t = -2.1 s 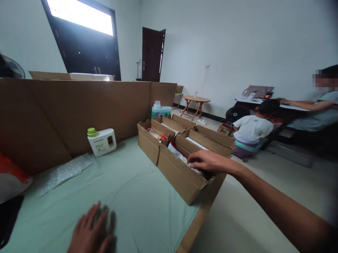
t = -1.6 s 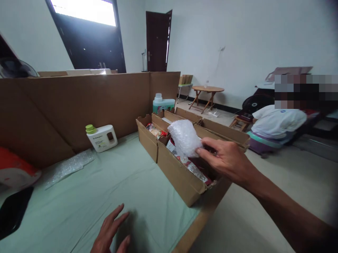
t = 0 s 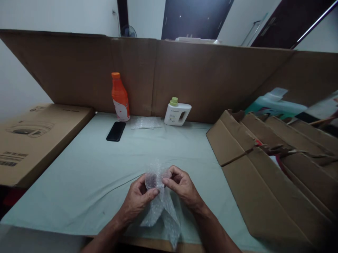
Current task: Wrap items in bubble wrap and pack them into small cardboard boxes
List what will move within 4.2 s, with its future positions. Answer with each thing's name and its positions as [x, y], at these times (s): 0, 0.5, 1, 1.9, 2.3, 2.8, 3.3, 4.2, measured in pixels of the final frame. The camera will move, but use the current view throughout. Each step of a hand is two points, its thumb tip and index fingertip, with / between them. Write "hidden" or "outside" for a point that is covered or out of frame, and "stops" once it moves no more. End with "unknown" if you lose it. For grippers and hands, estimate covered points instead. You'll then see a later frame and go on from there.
square bubble wrap sheet: [161, 197] [156, 186] [151, 177] [151, 165] stops
long bubble wrap strip: hidden hidden hidden hidden [226, 127] [160, 197] [171, 214] [176, 197]
left hand: [159, 188]/[159, 181] [137, 180]/[127, 164] [134, 164]/[131, 153] [161, 192]/[164, 170] [160, 179]/[159, 157] [148, 171]/[141, 157] [153, 200]/[156, 185] [138, 198]/[140, 179]
right hand: [164, 180]/[170, 181] [181, 176]/[183, 169] [200, 190]/[196, 176] unknown

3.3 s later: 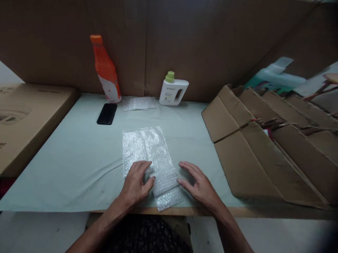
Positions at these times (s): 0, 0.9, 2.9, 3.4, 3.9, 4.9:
long bubble wrap strip: [168, 187] [172, 173] [139, 148] stops
left hand: [151, 177]/[153, 164] [136, 177]/[136, 159] unknown
right hand: [179, 178]/[177, 169] [187, 172]/[185, 165] outside outside unknown

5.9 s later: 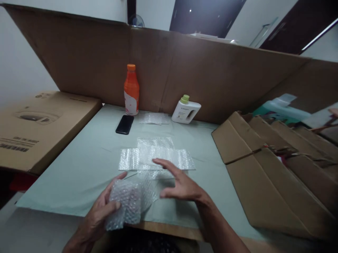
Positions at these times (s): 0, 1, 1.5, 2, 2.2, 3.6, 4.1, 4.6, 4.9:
long bubble wrap strip: [132, 200] [152, 157] [152, 157] [152, 157] [152, 157] hidden hidden hidden hidden
bubble wrap piece: hidden hidden hidden [288, 141] [337, 91] [151, 156] stops
long bubble wrap strip: hidden hidden hidden hidden hidden hidden hidden outside [220, 198]
bubble wrap piece: hidden hidden hidden hidden hidden hidden hidden outside [240, 208]
left hand: [121, 199]/[122, 174] [160, 167]/[162, 158] unknown
right hand: [158, 191]/[152, 163] outside [280, 144]/[282, 144] [296, 133]/[298, 131] [319, 110]/[323, 113] outside unknown

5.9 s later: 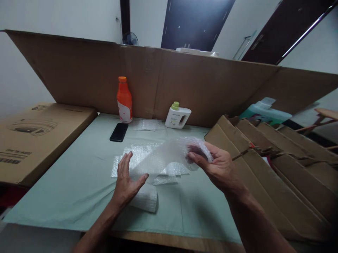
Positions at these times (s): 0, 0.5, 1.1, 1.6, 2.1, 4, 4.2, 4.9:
long bubble wrap strip: [166, 156] [166, 145] [152, 157] [152, 157] [152, 157] hidden hidden hidden
bubble wrap piece: [145, 199] [145, 199] [141, 190] [146, 191] [156, 204] [145, 166] [145, 166] hidden
long bubble wrap strip: hidden hidden hidden hidden hidden hidden outside [149, 167]
left hand: [145, 172]/[134, 152] [126, 148]/[127, 142] [118, 183]/[120, 175] [143, 196]/[143, 183] [131, 211]/[132, 188] [159, 183]/[166, 167] [160, 181]/[167, 166] [147, 171]/[142, 162]
right hand: [188, 153]/[186, 148] [197, 138]/[198, 140] [151, 191]/[142, 190] [158, 193]/[152, 187] [166, 201]/[157, 197] unknown

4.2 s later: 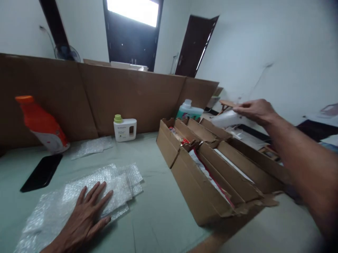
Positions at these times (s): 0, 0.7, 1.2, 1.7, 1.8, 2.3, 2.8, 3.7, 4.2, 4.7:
long bubble wrap strip: [227, 117] [19, 239] hidden [51, 214] [66, 203] [86, 192] [79, 172] [86, 133] [77, 139] [77, 139]
small cardboard box with red and white packet: [206, 186] [206, 186] [206, 186] [206, 186] [206, 186] [206, 186] [206, 186] [206, 186] [206, 186] [199, 187]
left hand: [109, 212]/[114, 190] [59, 225]/[66, 205] outside/[1, 222] [36, 223]/[48, 206] [45, 210]/[52, 192] [79, 196]/[82, 173] [75, 175]/[75, 171] [92, 149]/[91, 142] [92, 205]/[96, 188] [100, 252]/[108, 223]
right hand: [247, 89]/[236, 104] outside/[76, 229] [76, 226]/[70, 227] [123, 165]/[125, 166] [124, 161]/[126, 161] [114, 206]/[105, 193] [117, 173]/[105, 170] [113, 170]/[110, 169] [108, 187]/[109, 178] [213, 195]/[212, 195]

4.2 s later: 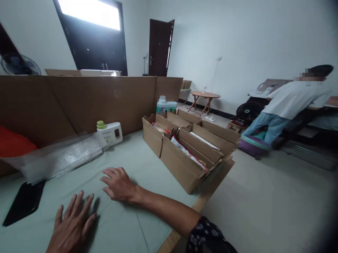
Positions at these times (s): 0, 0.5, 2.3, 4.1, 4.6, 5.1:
long bubble wrap strip: [61, 156] [61, 156] [61, 156] [61, 156] [62, 152] [108, 143]
small cardboard box with red and white packet: [185, 163] [181, 162] [111, 207] hidden [105, 194] [107, 191]
left hand: [92, 214]/[93, 197] [112, 249]/[113, 222] outside unknown
right hand: [105, 189]/[104, 181] [191, 165]/[191, 165] [137, 215]/[134, 198] [99, 142]/[97, 140] [93, 145]/[94, 141] [122, 137]/[123, 136]

